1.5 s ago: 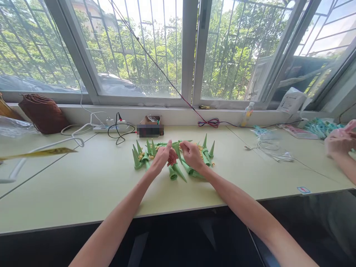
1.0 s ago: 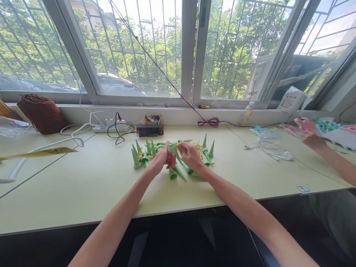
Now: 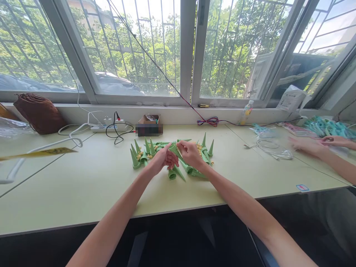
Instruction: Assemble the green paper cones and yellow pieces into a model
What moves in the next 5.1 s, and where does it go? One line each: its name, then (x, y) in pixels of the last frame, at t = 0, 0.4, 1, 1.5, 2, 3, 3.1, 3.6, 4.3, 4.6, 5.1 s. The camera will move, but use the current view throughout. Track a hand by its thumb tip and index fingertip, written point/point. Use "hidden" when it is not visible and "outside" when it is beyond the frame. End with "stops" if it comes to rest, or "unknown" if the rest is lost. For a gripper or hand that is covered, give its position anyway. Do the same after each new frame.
green paper cone: (174, 149) (174, 149) (173, 147) (176, 148) (176, 141) stops
left hand: (173, 143)/(178, 162) (174, 143)/(180, 161) (172, 142)/(179, 156) (177, 146)/(180, 149) (180, 149)/(181, 146) (179, 148)/(178, 147) stops

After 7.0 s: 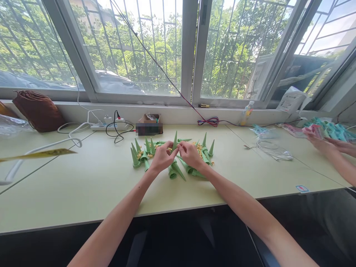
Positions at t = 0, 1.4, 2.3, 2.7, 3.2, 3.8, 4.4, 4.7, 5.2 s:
green paper cone: (175, 142) (175, 142) (176, 142) (177, 139) (170, 137) (171, 139) (174, 140) (173, 139) (165, 139)
left hand: (179, 149)/(177, 149) (180, 149)/(177, 149) (179, 147)/(178, 145) (176, 145)/(175, 144) (175, 143)/(176, 146) (175, 145)/(174, 149) (176, 148)/(177, 148) (176, 147)/(177, 151) (172, 143)/(169, 144)
right hand: (178, 145)/(181, 152) (179, 145)/(182, 152) (178, 144)/(182, 153) (180, 143)/(182, 151) (182, 139)/(182, 149) (175, 146)/(182, 154) (177, 146)/(183, 154) (173, 151)/(178, 155) (177, 144)/(183, 152)

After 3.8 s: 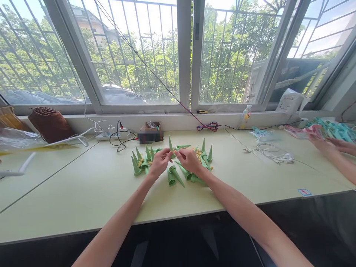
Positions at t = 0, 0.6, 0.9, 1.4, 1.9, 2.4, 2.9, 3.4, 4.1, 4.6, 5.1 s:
green paper cone: (171, 145) (174, 147) (173, 145) (165, 146) (151, 154) stops
green paper cone: (177, 176) (177, 176) (177, 176) (177, 176) (177, 176) (177, 176) (177, 176) (176, 178) (175, 163) (173, 156) (178, 149)
left hand: (175, 151)/(175, 155) (176, 154)/(177, 154) (176, 154)/(177, 157) (172, 150)/(170, 150) (157, 159)/(152, 161) (156, 162)/(152, 162) (176, 158)/(172, 163) (180, 165)/(175, 169) (175, 153)/(170, 162) (174, 151)/(173, 161) (179, 153)/(181, 155)
right hand: (176, 152)/(183, 160) (177, 152)/(183, 160) (173, 157)/(179, 161) (177, 150)/(183, 158) (178, 150)/(185, 159) (178, 150)/(184, 160) (178, 151)/(184, 160) (177, 152)/(183, 161) (179, 148)/(179, 158) (172, 158)/(175, 160) (179, 148)/(185, 156)

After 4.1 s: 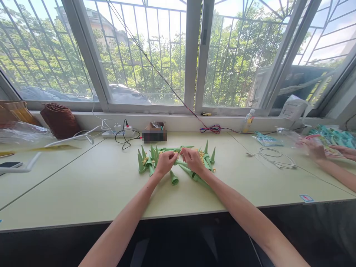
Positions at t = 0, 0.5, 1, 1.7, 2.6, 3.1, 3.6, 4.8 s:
green paper cone: (179, 162) (178, 155) (184, 149) (183, 147) (180, 147) (172, 141) stops
left hand: (178, 153)/(173, 162) (177, 151)/(176, 161) (183, 153)/(184, 155) (184, 155)/(187, 154) (182, 152)/(185, 152) (175, 147)/(177, 145) stops
right hand: (183, 149)/(181, 158) (175, 158)/(178, 160) (182, 149)/(188, 156) (187, 145)/(186, 154) (186, 146)/(187, 155) (191, 147)/(190, 150) (195, 154)/(193, 151) (174, 164)/(172, 165)

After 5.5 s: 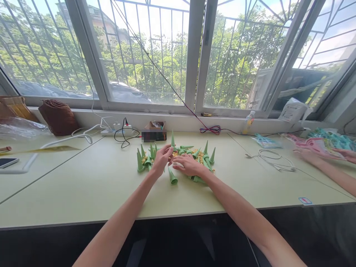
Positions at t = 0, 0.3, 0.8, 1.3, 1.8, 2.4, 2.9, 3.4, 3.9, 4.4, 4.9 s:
right hand: (173, 167)/(172, 166) (172, 169)/(171, 167) (172, 170)/(171, 166) (172, 166)/(173, 164) (176, 164)/(175, 166) (178, 165)/(176, 166) (178, 167)/(176, 165) (176, 167)/(175, 166) (177, 168)/(179, 167) (179, 158)/(180, 159) (180, 152)/(179, 156)

